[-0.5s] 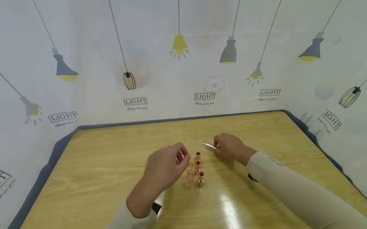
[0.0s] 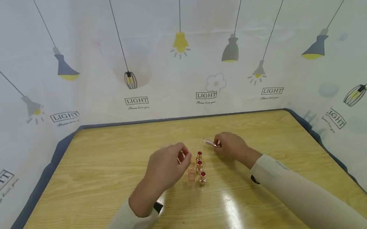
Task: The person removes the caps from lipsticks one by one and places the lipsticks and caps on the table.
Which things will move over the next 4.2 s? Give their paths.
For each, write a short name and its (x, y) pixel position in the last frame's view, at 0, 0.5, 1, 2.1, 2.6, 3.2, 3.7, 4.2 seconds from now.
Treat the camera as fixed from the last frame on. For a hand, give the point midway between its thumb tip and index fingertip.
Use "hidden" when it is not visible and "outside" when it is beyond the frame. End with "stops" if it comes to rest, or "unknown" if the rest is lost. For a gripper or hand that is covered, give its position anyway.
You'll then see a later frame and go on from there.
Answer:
rose-gold lipstick tube with red tip: (213, 144) (213, 148) (205, 158) (206, 160) (207, 160) (209, 160) (209, 159) (207, 161)
clear pink lipstick cap: (208, 142) (205, 146) (198, 156) (199, 160) (200, 160) (201, 160) (200, 158) (198, 161)
left hand: (189, 155) (193, 152) (197, 156) (198, 159) (199, 161) (198, 159) (197, 157) (198, 160)
right hand: (214, 147) (212, 151) (205, 159) (208, 159) (210, 161) (211, 160) (211, 159) (209, 162)

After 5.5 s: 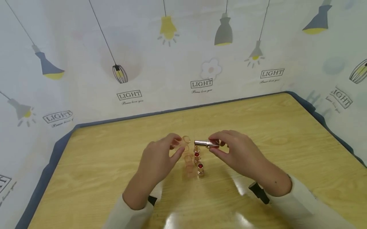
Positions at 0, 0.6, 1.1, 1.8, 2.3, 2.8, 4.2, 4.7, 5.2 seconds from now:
rose-gold lipstick tube with red tip: (207, 144) (208, 139) (205, 140) (211, 141) (209, 141) (210, 133) (195, 139) stops
right hand: (208, 145) (209, 143) (208, 144) (207, 145) (206, 146) (208, 140) (197, 141) (196, 142) (202, 134)

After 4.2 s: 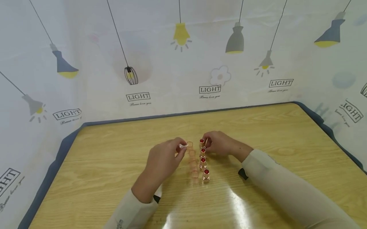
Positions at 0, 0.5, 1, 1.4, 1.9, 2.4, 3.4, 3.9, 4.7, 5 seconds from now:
rose-gold lipstick tube with red tip: hidden hidden hidden (180, 148) (182, 147) (181, 147) (177, 151) (176, 152) (166, 145) (182, 142)
clear pink lipstick cap: hidden hidden hidden (183, 146) (185, 146) (184, 146) (179, 148) (179, 148) (170, 146) (189, 143)
left hand: (187, 147) (186, 149) (184, 148) (180, 147) (181, 150) (181, 152) (177, 152) (177, 150) (170, 140) (182, 140)
right hand: (203, 146) (203, 147) (209, 139) (212, 142) (211, 147) (209, 150) stops

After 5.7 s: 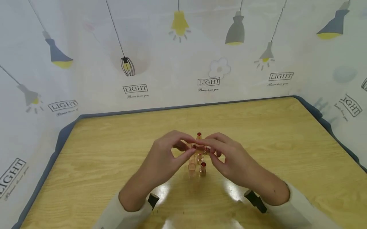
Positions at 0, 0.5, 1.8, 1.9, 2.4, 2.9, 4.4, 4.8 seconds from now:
rose-gold lipstick tube with red tip: (201, 149) (203, 150) (208, 151) (208, 151) (205, 154) stops
left hand: (196, 145) (199, 148) (198, 149) (198, 149) (201, 152) stops
right hand: (203, 147) (201, 150) (202, 152) (202, 153) (201, 156) stops

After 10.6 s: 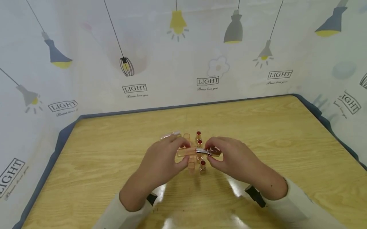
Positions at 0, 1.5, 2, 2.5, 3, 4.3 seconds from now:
rose-gold lipstick tube with red tip: (208, 151) (206, 151) (203, 155) (210, 173) (207, 177) (205, 177)
clear pink lipstick cap: (187, 151) (189, 157) (187, 159) (188, 159) (188, 164) (192, 176)
left hand: (189, 151) (190, 158) (188, 158) (189, 159) (189, 162) (193, 175)
right hand: (206, 152) (205, 152) (203, 159) (207, 175) (204, 178) (214, 173)

